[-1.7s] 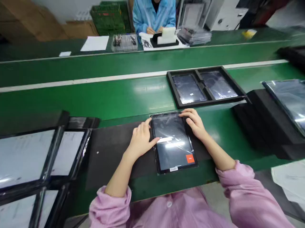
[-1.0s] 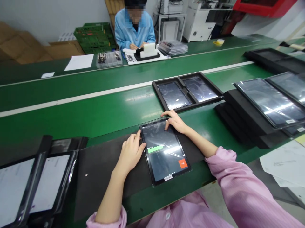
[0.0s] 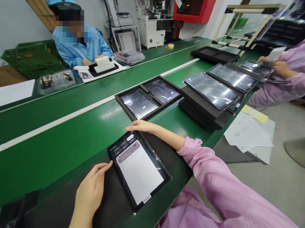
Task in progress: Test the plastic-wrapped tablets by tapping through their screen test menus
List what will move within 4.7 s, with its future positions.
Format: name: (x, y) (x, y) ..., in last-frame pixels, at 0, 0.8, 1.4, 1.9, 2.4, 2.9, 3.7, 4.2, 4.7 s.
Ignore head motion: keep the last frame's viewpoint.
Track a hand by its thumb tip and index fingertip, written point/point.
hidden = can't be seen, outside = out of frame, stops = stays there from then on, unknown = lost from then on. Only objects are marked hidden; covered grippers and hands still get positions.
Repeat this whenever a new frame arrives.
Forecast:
left hand: (103, 168)/(113, 163) (103, 168)/(114, 163) (108, 171)/(116, 164) (70, 177)/(70, 183) (81, 181)/(63, 184) (81, 186)/(65, 183) (84, 185)/(74, 178) (83, 185)/(73, 178) (81, 186)/(72, 180)
right hand: (121, 130)/(133, 132) (138, 146)/(127, 125) (146, 143)/(147, 141) (147, 144)/(151, 140) (145, 145)/(150, 141) (148, 153)/(147, 159) (148, 154)/(148, 158) (144, 143)/(151, 143) (146, 142)/(151, 142)

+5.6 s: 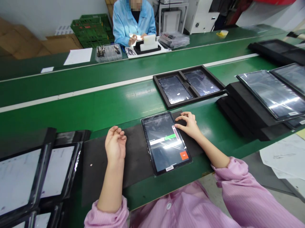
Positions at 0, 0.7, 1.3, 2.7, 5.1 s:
plastic-wrapped black tablet: (166, 142) (166, 142) (166, 142) (166, 142) (185, 146)
black foam pad with white dot: (137, 155) (137, 155) (137, 155) (137, 155) (146, 152)
left hand: (122, 136)/(116, 128) (123, 137)/(118, 129) (128, 140)/(129, 130) (161, 168)/(150, 130) unknown
right hand: (173, 124)/(175, 122) (174, 125)/(175, 121) (174, 124)/(177, 123) (173, 124)/(176, 117) (228, 135)/(216, 135)

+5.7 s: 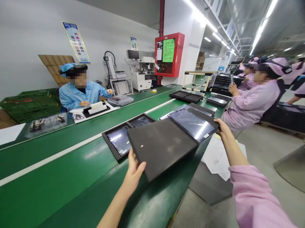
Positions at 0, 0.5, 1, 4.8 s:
plastic-wrapped black tablet: (193, 123) (199, 108) (199, 108) hidden
black foam pad with white dot: (172, 137) (188, 120) (187, 120) hidden
left hand: (141, 161)/(132, 146) (162, 158)/(160, 149) (157, 170)/(159, 159) unknown

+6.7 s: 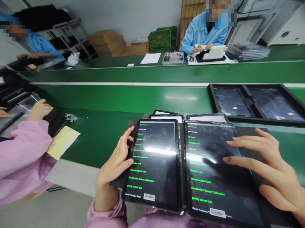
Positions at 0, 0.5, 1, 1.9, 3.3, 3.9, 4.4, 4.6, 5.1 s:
left hand: (134, 155)/(132, 128) (131, 142)/(129, 124) (137, 131)/(137, 118) (163, 129)/(165, 130) (174, 118)/(164, 117) (165, 123)/(164, 113) (172, 115)/(170, 112) (177, 138)/(174, 135) (172, 129)/(175, 132)
right hand: (263, 195)/(224, 164) (233, 183)/(207, 162) (264, 139)/(226, 128) (248, 124)/(215, 125) (216, 120)/(219, 122) (224, 122)/(226, 121) (230, 128)/(231, 122) (236, 145)/(235, 142) (241, 149)/(236, 142)

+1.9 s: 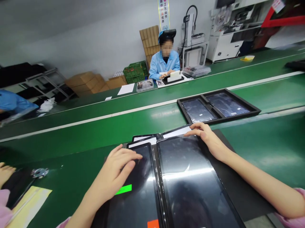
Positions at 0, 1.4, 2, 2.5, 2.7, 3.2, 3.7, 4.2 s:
left hand: (136, 160)/(142, 159) (146, 146)/(142, 145) (141, 152)/(142, 141) (143, 143)/(145, 138) (152, 164)/(154, 161) (149, 156)/(154, 157) (145, 158)/(155, 155) (146, 174)/(153, 144)
right hand: (200, 135)/(185, 140) (182, 135)/(186, 136) (184, 137)/(189, 134) (198, 138)/(196, 133) (206, 153)/(206, 149) (208, 156)/(207, 150) (207, 154)/(206, 146) (218, 189)/(205, 172)

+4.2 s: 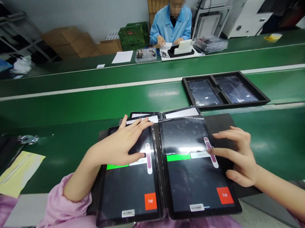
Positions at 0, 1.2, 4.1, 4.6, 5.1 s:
plastic-wrapped black tablet: (130, 172) (130, 172) (262, 118) (276, 129) (303, 128)
plastic-wrapped black tablet: (196, 163) (196, 163) outside outside outside
black foam pad: (161, 168) (161, 168) (263, 125) (268, 131) (290, 130)
left hand: (143, 152)/(153, 123) (132, 148)/(128, 121) (232, 124)/(226, 121) (247, 130)/(247, 133) (259, 104)/(258, 110)
right hand: (220, 172)/(205, 154) (185, 218)/(167, 180) outside (223, 140)/(220, 130) (237, 136)/(238, 125)

